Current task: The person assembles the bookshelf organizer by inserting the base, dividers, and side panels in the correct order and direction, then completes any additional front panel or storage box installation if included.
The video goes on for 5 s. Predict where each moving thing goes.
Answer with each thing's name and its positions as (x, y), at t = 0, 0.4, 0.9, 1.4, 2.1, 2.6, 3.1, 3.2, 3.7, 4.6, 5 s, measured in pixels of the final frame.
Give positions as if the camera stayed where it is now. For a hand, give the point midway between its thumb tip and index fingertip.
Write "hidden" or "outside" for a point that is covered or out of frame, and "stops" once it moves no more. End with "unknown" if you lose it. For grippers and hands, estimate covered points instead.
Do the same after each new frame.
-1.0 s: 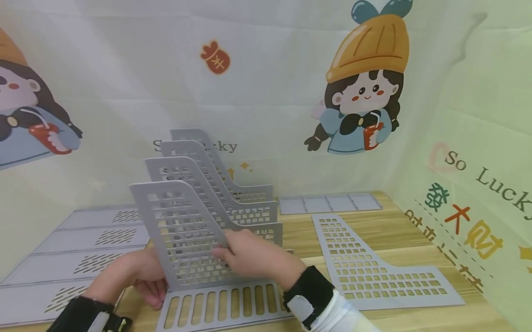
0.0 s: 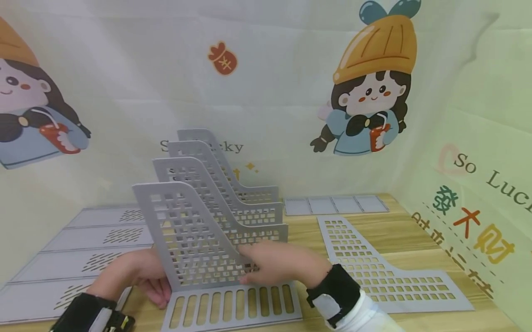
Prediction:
gray L-shaped lattice divider: (374, 274) (374, 274) (374, 274) (375, 276) (371, 286) (353, 260) (336, 260) (334, 263) (330, 266) (327, 259) (296, 271)
left hand: (180, 271) (180, 271) (180, 271) (181, 271) (181, 271) (183, 262) (184, 261) (184, 262) (182, 266) (168, 301) (170, 300)
right hand: (234, 259) (264, 259) (313, 251) (343, 240) (346, 253) (337, 231) (328, 241) (329, 245) (330, 265) (381, 275) (355, 290)

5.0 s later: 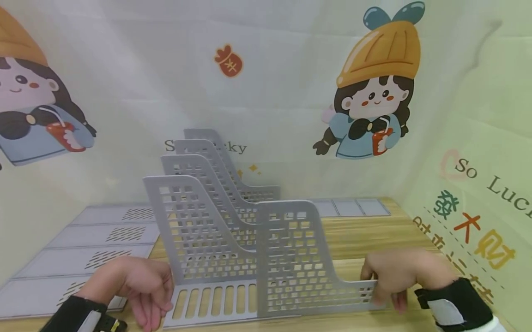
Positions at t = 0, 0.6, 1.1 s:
gray L-shaped lattice divider: (301, 272) (235, 277) (201, 282)
gray slotted organizer base with dividers: (231, 231) (235, 216) (233, 231)
right hand: (356, 292) (305, 298) (277, 298)

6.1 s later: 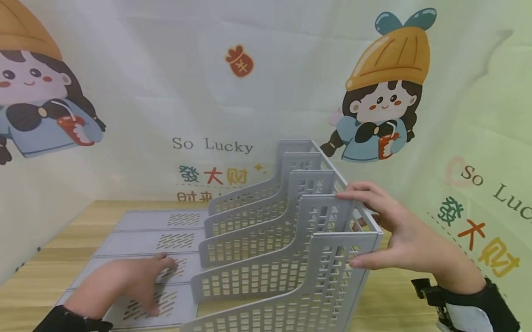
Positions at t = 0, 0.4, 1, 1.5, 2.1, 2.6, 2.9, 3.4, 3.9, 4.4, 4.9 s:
gray L-shaped lattice divider: (291, 262) (291, 261) (285, 258) (279, 257) (279, 257) (276, 258) (275, 258) (274, 260) stops
gray L-shaped lattice divider: (303, 307) (303, 306) (297, 298) (290, 296) (288, 298) (285, 299) (284, 300) (283, 300) stops
gray slotted organizer base with dividers: (291, 240) (291, 239) (287, 239) (282, 239) (282, 238) (280, 239) (278, 239) (277, 240) stops
large gray back panel with diagonal vents: (150, 256) (146, 256) (134, 253) stops
right hand: (332, 224) (332, 224) (325, 225) (318, 225) (318, 226) (316, 227) (314, 228) stops

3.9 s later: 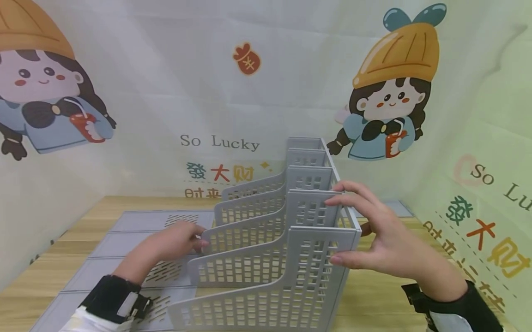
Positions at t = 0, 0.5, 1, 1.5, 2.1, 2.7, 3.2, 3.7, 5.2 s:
left hand: (208, 242) (201, 242) (201, 244) (199, 247) (201, 245) (204, 222) (213, 214) (216, 215) (215, 202)

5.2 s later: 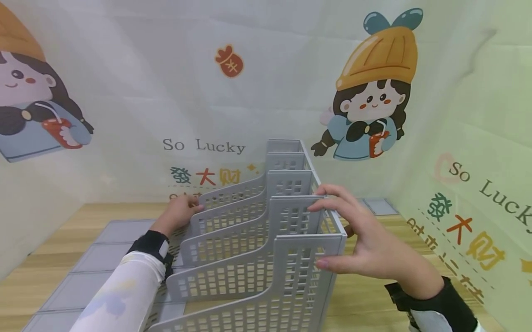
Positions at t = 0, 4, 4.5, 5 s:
gray L-shaped lattice divider: (259, 265) (244, 273) (235, 274) (235, 274)
gray L-shaped lattice divider: (276, 306) (266, 312) (255, 316) (255, 313)
gray slotted organizer base with dividers: (265, 243) (249, 247) (242, 247) (241, 246)
large gray back panel with diagonal vents: (112, 259) (166, 319) stops
left hand: (202, 206) (168, 243) (169, 242) (170, 247)

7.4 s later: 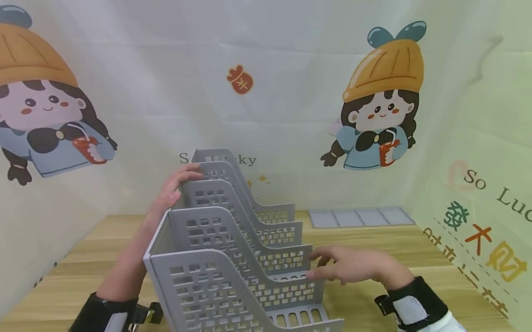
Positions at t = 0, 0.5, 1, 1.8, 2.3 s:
large gray back panel with diagonal vents: (168, 235) (165, 237) (171, 224) (183, 194) (181, 194)
narrow gray front panel strip: (360, 218) (360, 218) (360, 218) (360, 218) (372, 242)
right hand: (295, 260) (291, 265) (312, 247) (329, 228) (332, 244)

